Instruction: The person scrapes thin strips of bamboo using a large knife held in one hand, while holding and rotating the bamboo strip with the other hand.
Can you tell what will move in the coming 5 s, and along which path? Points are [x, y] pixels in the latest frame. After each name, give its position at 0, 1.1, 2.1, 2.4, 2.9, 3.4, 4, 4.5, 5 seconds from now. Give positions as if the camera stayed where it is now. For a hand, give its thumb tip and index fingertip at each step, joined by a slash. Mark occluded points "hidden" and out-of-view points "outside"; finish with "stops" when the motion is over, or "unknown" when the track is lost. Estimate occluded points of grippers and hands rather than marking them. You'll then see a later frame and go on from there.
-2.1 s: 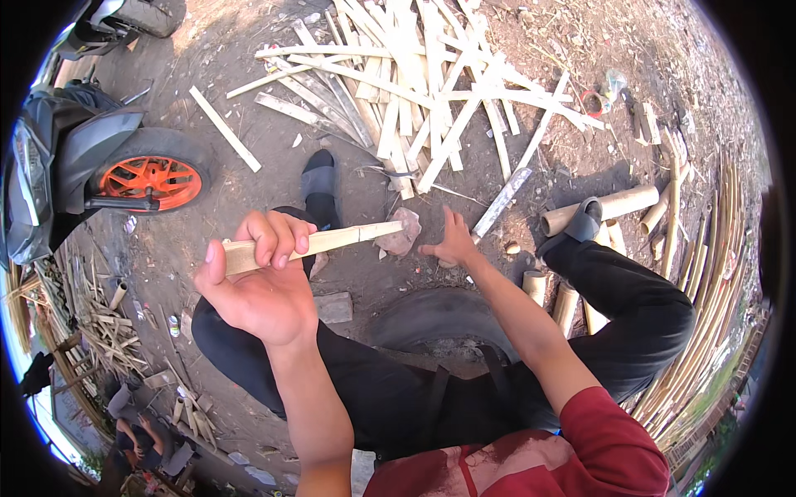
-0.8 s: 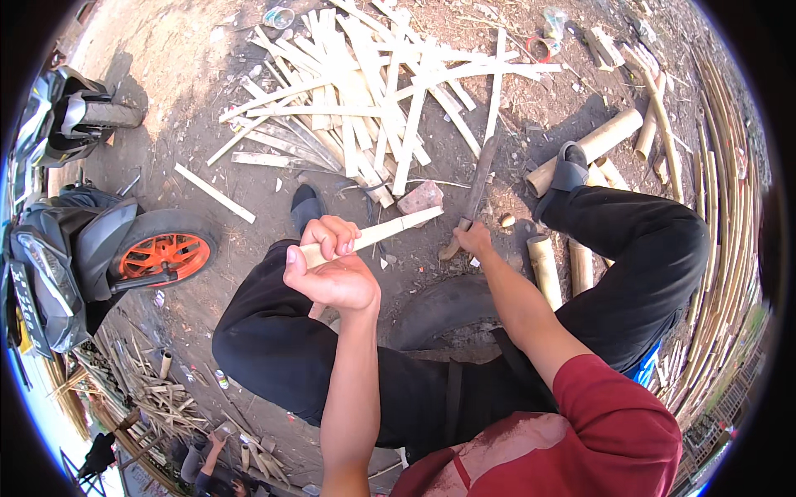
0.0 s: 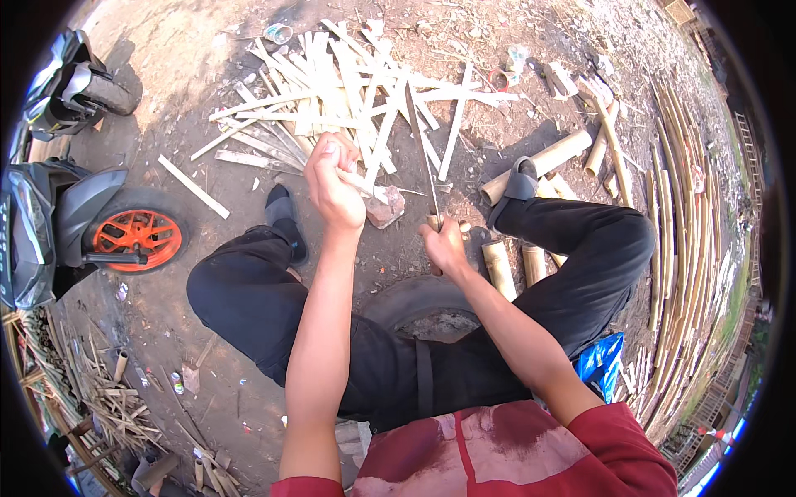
large knife with wooden handle: [427, 168] [414, 132] [391, 181] [376, 141] [373, 171] [368, 195] [365, 185] [382, 145] [373, 190]
flat pale bamboo strip: [357, 183] [381, 157] [384, 164] [375, 173] [370, 174] [367, 172] [366, 174] [370, 172] [377, 180]
left hand: [326, 147]/[342, 162] [349, 102]/[350, 85] [323, 109]/[331, 131] [307, 119]/[318, 141] [292, 119]/[304, 142] [283, 119]/[299, 142] [279, 140]/[294, 161] [295, 129]/[309, 151] [294, 134]/[310, 158]
right hand: [422, 226]/[430, 228] [410, 226]/[419, 230] [401, 246]/[404, 246] [389, 232]/[392, 231] [389, 247]/[395, 242] [394, 254]/[398, 253] [391, 248]/[397, 243] [394, 226]/[394, 228] [389, 241]/[393, 239]

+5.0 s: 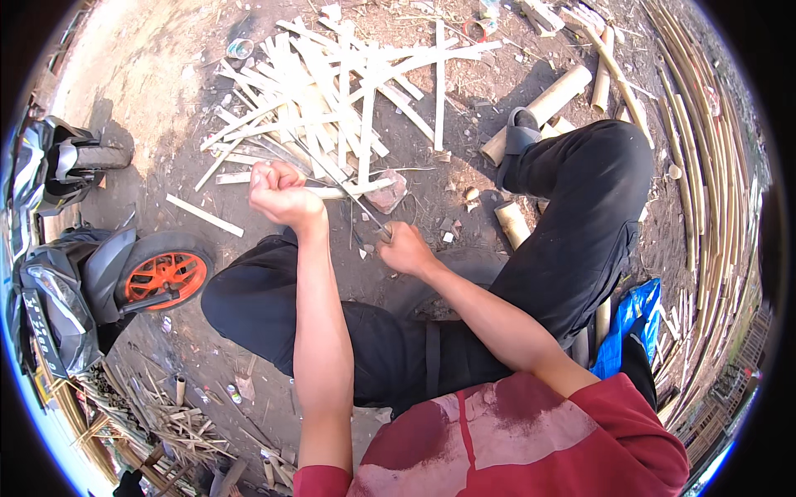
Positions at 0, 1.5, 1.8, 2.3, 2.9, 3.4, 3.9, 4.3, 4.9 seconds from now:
large knife with wooden handle: [348, 194] [359, 165] [377, 182] [393, 161] [329, 164] [349, 186] [323, 196] [364, 194] [374, 193]
flat pale bamboo strip: [338, 191] [356, 172] [353, 172] [356, 168] [343, 172] [336, 185] [334, 178] [341, 174] [338, 167]
left hand: [244, 177]/[268, 191] [289, 129]/[302, 153] [287, 132]/[298, 155] [277, 129]/[289, 151] [233, 163]/[250, 175] [220, 185]/[237, 196] [220, 172]/[237, 184] [233, 163]/[251, 176] [225, 156]/[242, 168]
right hand: [381, 236]/[386, 232] [381, 215]/[390, 212] [411, 227]/[416, 223] [407, 212]/[414, 208] [378, 230]/[386, 225] [392, 238]/[397, 236] [381, 246]/[385, 240] [402, 247]/[405, 239] [415, 236]/[416, 231]

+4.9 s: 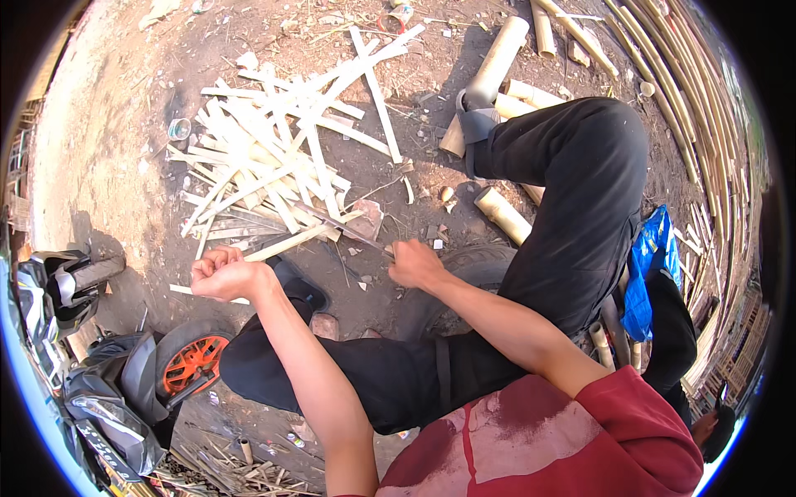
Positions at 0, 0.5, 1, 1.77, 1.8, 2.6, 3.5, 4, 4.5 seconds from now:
large knife with wooden handle: [351, 232] [407, 228] [394, 238] [373, 248] [372, 245] [391, 246] [400, 203] [363, 168] [370, 203]
flat pale bamboo strip: [298, 239] [297, 245] [300, 252] [304, 268] [302, 266] [296, 268] [280, 267] [283, 286] [281, 288]
left hand: [195, 271]/[214, 275] [197, 273]/[215, 279] [202, 283]/[223, 289] [212, 290]/[231, 297] [211, 289]/[230, 295] [206, 298]/[225, 302] [182, 345]/[202, 342] [207, 382]/[226, 385] [201, 364]/[222, 370]
right hand: [403, 262]/[404, 254] [426, 261]/[428, 253] [417, 273]/[421, 265] [405, 282]/[410, 271] [403, 280]/[408, 270] [427, 276]/[430, 267] [408, 243]/[417, 251] [382, 201]/[370, 219] [365, 242]/[385, 247]

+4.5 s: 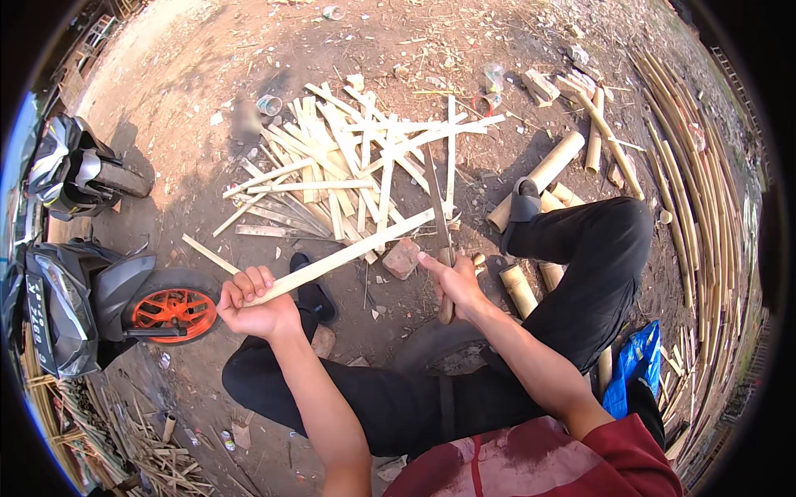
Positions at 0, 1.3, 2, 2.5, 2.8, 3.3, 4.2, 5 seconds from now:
large knife with wooden handle: [439, 224] [357, 158] [375, 192] [407, 232] [391, 244] [388, 250] [371, 226] [376, 246]
flat pale bamboo strip: [345, 255] [364, 260] [360, 259] [381, 236] [388, 233] [403, 222] [402, 235] [404, 229]
left hand: [225, 287]/[242, 305] [369, 223]/[365, 223] [310, 249]/[327, 253] [329, 219]/[340, 232] [330, 218]/[347, 239] [351, 207]/[364, 230] [344, 229]/[358, 250] [364, 216]/[371, 241]
right hand: [424, 252]/[434, 266] [383, 245]/[393, 233] [381, 261]/[386, 249] [416, 280]/[426, 275] [409, 290]/[416, 294] [411, 292]/[413, 297] [403, 285]/[407, 288] [409, 302]/[414, 305]

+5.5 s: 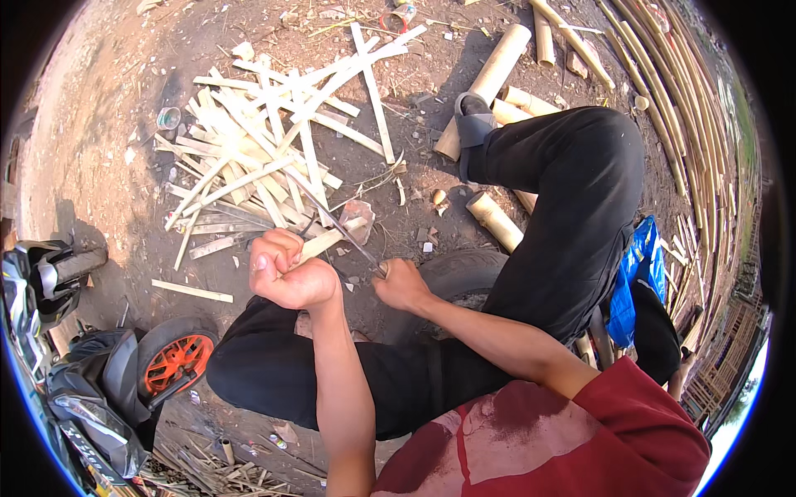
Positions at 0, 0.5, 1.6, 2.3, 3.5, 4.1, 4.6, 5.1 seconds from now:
large knife with wooden handle: [338, 225] [355, 225] [329, 242] [352, 230] [377, 219] [390, 215] [367, 210] [368, 195]
flat pale bamboo strip: [321, 244] [327, 241] [314, 247] [311, 247] [300, 224] [292, 234] [288, 264] [304, 289]
left hand: [266, 257]/[288, 275] [250, 255]/[274, 271] [245, 271]/[269, 281] [229, 283]/[255, 292] [220, 239]/[248, 255] [211, 260]/[236, 273] [231, 304]/[254, 308] [240, 318]/[260, 319]
right hand: [376, 281]/[381, 282] [391, 271]/[399, 270] [365, 277]/[369, 278] [380, 270]/[387, 269] [408, 242]/[412, 236] [425, 239]/[430, 235] [399, 244]/[405, 242] [391, 242]/[399, 247]

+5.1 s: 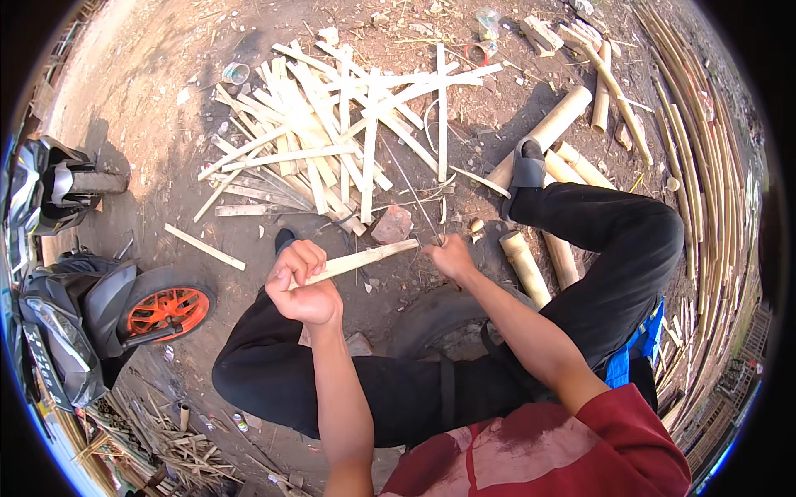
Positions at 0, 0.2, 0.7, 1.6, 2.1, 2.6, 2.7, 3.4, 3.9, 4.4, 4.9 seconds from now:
large knife with wooden handle: [418, 201] [420, 184] [409, 179] [520, 39] [404, 170] [391, 272] [392, 260] [382, 259] [546, 58] [364, 294] [490, 68]
flat pale bamboo strip: [358, 260] [375, 255] [395, 249] [445, 182] [403, 166] [421, 159] [414, 160] [407, 167] [390, 200] [401, 170] [422, 190]
left hand: [283, 270]/[301, 279] [325, 236]/[331, 239] [385, 242]/[372, 238] [423, 257]/[425, 259] [400, 256]/[411, 272] [405, 277]/[416, 296] [404, 270]/[415, 290] [403, 283]/[416, 297] [386, 314]/[395, 329] [397, 287]/[414, 310] [408, 302]/[413, 326]
right hand: [428, 250]/[433, 257] [421, 240]/[428, 251] [409, 245]/[412, 245] [459, 114]/[460, 121] [457, 226]/[470, 225] [469, 264]/[472, 244] [470, 249]/[475, 229] [474, 261]/[477, 246] [565, 101]/[573, 102] [457, 296]/[459, 274] [530, 155]/[540, 153]

